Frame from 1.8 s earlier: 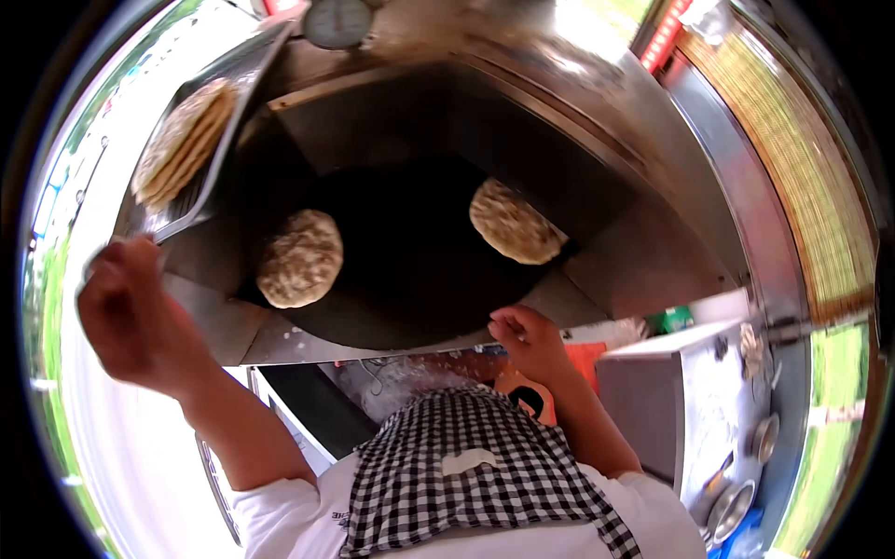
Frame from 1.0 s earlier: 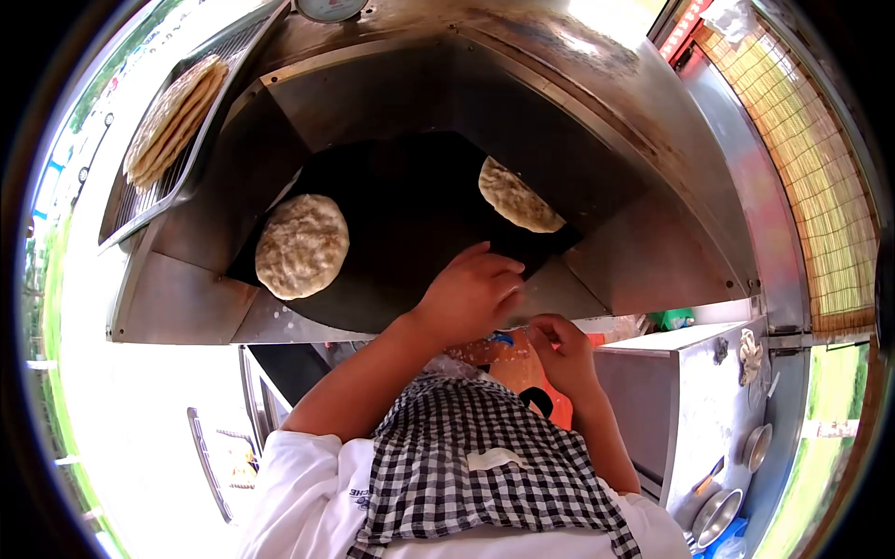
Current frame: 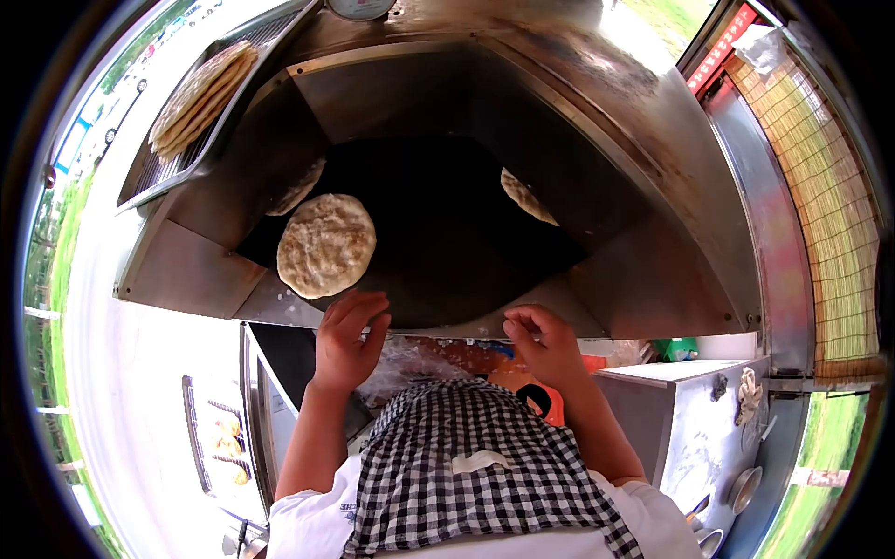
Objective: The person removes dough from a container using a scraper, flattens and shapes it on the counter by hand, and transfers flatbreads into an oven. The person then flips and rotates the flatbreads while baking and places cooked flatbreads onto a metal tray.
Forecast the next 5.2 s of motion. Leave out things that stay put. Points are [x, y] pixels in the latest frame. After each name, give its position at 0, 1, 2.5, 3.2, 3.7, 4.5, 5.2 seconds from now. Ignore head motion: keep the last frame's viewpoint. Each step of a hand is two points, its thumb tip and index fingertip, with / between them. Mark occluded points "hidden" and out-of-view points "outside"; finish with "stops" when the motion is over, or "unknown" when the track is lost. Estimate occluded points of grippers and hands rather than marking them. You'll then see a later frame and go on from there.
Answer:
round flatbread: [326, 246] [302, 267] [349, 269] [374, 268] [397, 265] [407, 262] [438, 240]
left hand: [383, 317]/[382, 304] [327, 279]/[316, 255] [282, 326]/[270, 310] [273, 350]/[262, 335] [263, 354]/[253, 340] [259, 342]/[251, 328] [274, 323]/[267, 308]
right hand: [508, 325]/[509, 314] [473, 344]/[478, 335] [422, 288]/[429, 277] [371, 226]/[384, 209] [372, 227]/[385, 209] [369, 226]/[376, 217] [410, 283]/[423, 264]

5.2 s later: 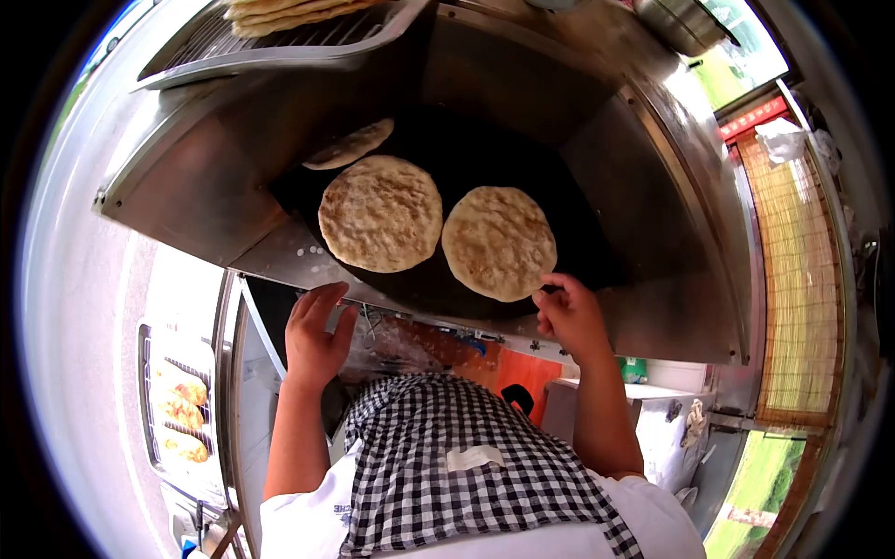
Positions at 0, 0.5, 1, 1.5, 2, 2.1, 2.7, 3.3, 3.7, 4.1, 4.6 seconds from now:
round flatbread: [380, 214] [380, 214] [380, 214] [380, 214] [438, 257] [448, 272] [527, 246] [504, 278] [515, 279] [549, 282] [567, 273]
left hand: [351, 310]/[344, 288] [445, 315]/[444, 290] [430, 326]/[428, 303] [417, 318]/[414, 293] [459, 327]/[463, 300] [458, 339]/[465, 318] [503, 241]/[509, 235] [441, 267]/[448, 247] [482, 295]/[483, 265] [482, 291]/[491, 269] [444, 363]/[440, 359]
right hand: [535, 297]/[541, 278] [541, 315]/[555, 280] [537, 330]/[553, 290] [543, 333]/[557, 300] [544, 339]/[553, 316] [555, 343]/[563, 321] [578, 350]/[585, 333] [586, 362]/[592, 350] [567, 355]/[572, 341] [564, 359]/[569, 346] [529, 376]/[530, 365]

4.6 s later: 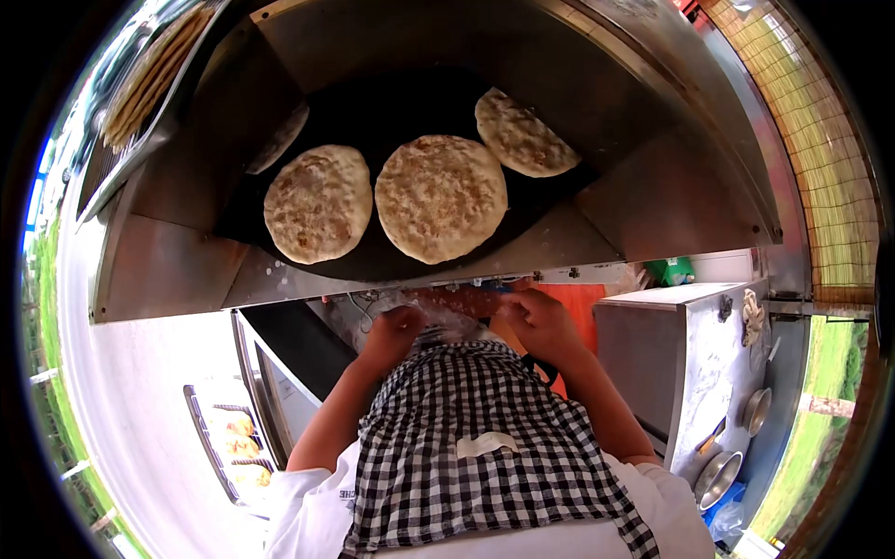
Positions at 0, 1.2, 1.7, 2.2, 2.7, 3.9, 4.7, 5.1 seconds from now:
round flatbread: [317, 204] [317, 204] [317, 204] [317, 204] [317, 204] [317, 204] [384, 220] [390, 217]
left hand: [422, 322]/[420, 318] [435, 284]/[439, 292] [428, 286]/[429, 290] [424, 289]/[424, 295] [417, 291]/[420, 296] [468, 246]/[455, 200] [420, 244]/[420, 197] [427, 240]/[422, 195]
right hand: [507, 311]/[508, 298] [495, 320]/[499, 310] stops

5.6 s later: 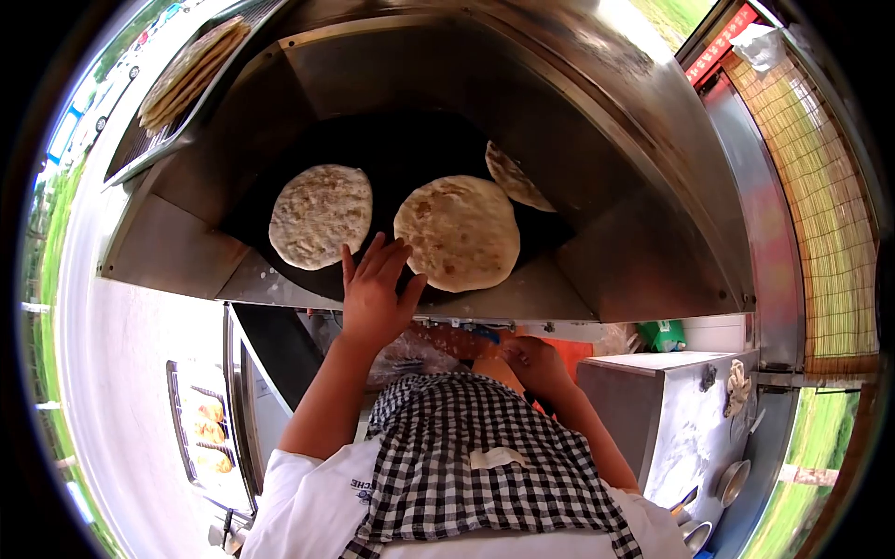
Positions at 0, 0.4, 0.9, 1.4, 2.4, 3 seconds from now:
round flatbread: [456, 233] [456, 233] [456, 233] [456, 233] [490, 204] [503, 198]
left hand: [418, 278]/[407, 248] [373, 300]/[360, 271] [300, 296]/[286, 271] [275, 294]/[263, 268] [474, 257]/[465, 222] [495, 265]/[489, 224]
right hand: [504, 356]/[507, 348] [488, 355]/[492, 346] [467, 361]/[473, 348] [442, 369]/[450, 356] [509, 410]/[518, 402] [534, 395]/[540, 385]

